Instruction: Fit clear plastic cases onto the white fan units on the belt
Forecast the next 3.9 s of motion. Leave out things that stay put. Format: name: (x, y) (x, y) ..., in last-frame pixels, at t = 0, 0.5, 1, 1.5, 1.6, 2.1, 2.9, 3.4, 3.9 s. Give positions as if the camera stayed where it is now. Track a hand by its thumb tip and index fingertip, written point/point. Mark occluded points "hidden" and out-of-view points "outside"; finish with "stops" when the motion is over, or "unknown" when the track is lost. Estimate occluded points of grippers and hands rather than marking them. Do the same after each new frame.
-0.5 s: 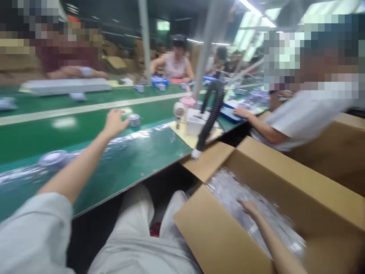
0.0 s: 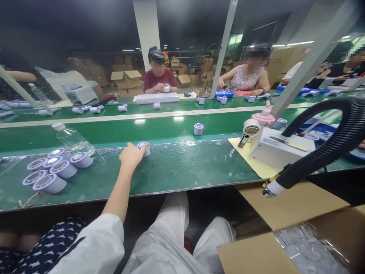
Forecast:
white cylindrical fan unit: (144, 149) (181, 162) (232, 228) (234, 238) (237, 241) (239, 242) (240, 252) stops
clear plastic case: hidden (299, 259) (245, 235) (243, 246) (244, 247) (247, 247) (244, 255) stops
left hand: (149, 146)/(134, 149) (178, 158)/(183, 162) (245, 236)/(243, 228) (236, 266)/(245, 230) (237, 269)/(248, 234) (238, 260)/(247, 226) outside/(251, 234) outside/(253, 238) outside/(249, 238)

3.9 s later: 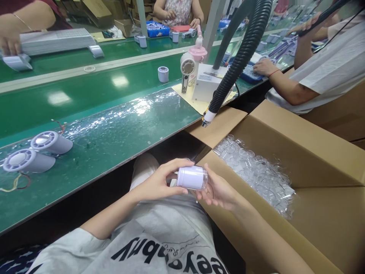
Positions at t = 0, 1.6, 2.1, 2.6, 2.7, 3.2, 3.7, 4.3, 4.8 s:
white cylindrical fan unit: (190, 177) (113, 82) (125, 83) stops
white cylindrical fan unit: (52, 142) hidden (28, 146) (108, 138) (147, 153) (180, 164) (185, 167) (187, 173) (188, 176)
clear plastic case: (194, 178) (114, 84) (126, 85) stops
clear plastic case: hidden hidden hidden (226, 149) (209, 159) (190, 168) (191, 168) (192, 173) (192, 176)
left hand: (188, 194)/(194, 165) (124, 88)/(110, 78) (63, 118)/(43, 127) (113, 126)/(124, 134) (150, 138)/(157, 146) (188, 176)/(187, 156) (187, 178)/(188, 155) (185, 192)/(192, 159) (185, 195)/(193, 161)
right hand: (201, 163)/(191, 183) (229, 145)/(231, 141) unknown

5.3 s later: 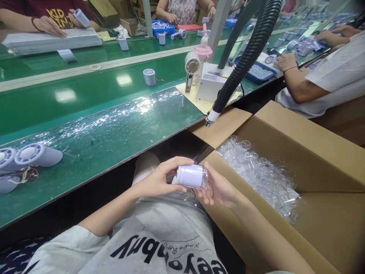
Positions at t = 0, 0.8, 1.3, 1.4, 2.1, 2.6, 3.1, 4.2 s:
white cylindrical fan unit: (190, 176) (191, 165) (207, 182) (206, 185) (177, 174) (184, 179) (190, 174) (191, 181)
clear plastic case: (194, 177) (267, 206) hidden hidden hidden hidden hidden hidden
clear plastic case: hidden hidden hidden hidden (285, 182) (195, 166) (195, 175) (194, 181)
left hand: (187, 193)/(195, 163) (190, 174)/(192, 161) (209, 171)/(212, 174) (209, 171)/(211, 173) (180, 164)/(182, 164) (192, 173)/(193, 174) (192, 189)/(196, 163) (186, 201)/(197, 166)
right hand: (202, 159)/(190, 184) (278, 221)/(283, 198) outside outside (284, 174)/(286, 184) (198, 179)/(191, 174) (201, 171)/(203, 177) (201, 180)/(198, 171)

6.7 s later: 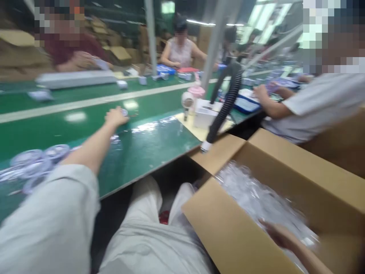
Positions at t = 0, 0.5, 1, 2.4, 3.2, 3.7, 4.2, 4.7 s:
white cylindrical fan unit: hidden (57, 169) (109, 165) (181, 201) (183, 207) (185, 210) (185, 208) (186, 207)
clear plastic case: hidden hidden (227, 194) (187, 202) (187, 208) stops
left hand: (134, 118)/(122, 112) (79, 157)/(54, 166) (125, 167)/(113, 162) (182, 210)/(184, 184) (180, 229)/(190, 191) (180, 233)/(191, 194) (182, 226)/(189, 193) (181, 228)/(190, 191)

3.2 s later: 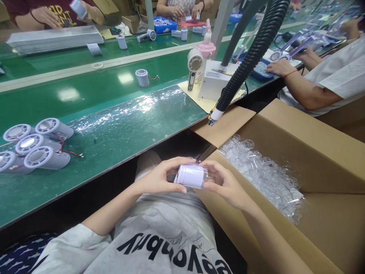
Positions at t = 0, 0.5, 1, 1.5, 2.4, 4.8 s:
white cylindrical fan unit: (190, 176) (192, 179) (192, 177) (194, 177) (194, 185) (171, 72)
white cylindrical fan unit: (47, 158) (47, 158) (47, 158) (47, 158) (47, 158) (99, 153)
clear plastic case: (194, 177) (195, 179) (195, 178) (197, 177) (199, 186) (170, 73)
left hand: (188, 195)/(197, 162) (188, 198)/(198, 164) (189, 193)/(197, 164) (188, 194)/(198, 161) (197, 186)/(202, 173) (87, 147)/(96, 147)
right hand: (201, 183)/(198, 167) (205, 170)/(201, 177) (206, 163)/(193, 184) (204, 187)/(198, 164) (203, 195)/(200, 176) (213, 178)/(205, 165)

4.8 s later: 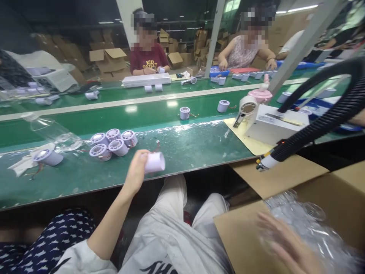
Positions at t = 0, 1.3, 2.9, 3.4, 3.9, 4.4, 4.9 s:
white cylindrical fan unit: (154, 162) (231, 216) (263, 234) (263, 240) (218, 210) (228, 225) (231, 216)
clear plastic case: (271, 236) (235, 221) hidden hidden hidden hidden hidden
clear plastic case: hidden hidden hidden hidden outside (250, 224) (236, 220)
left hand: (150, 156)/(153, 157) (227, 227)/(233, 201) (251, 244)/(256, 223) (250, 255)/(257, 231) (217, 203)/(217, 203) (234, 216)/(233, 222) (230, 242)/(235, 210)
right hand: (257, 236)/(248, 214) (237, 235)/(236, 214) unknown

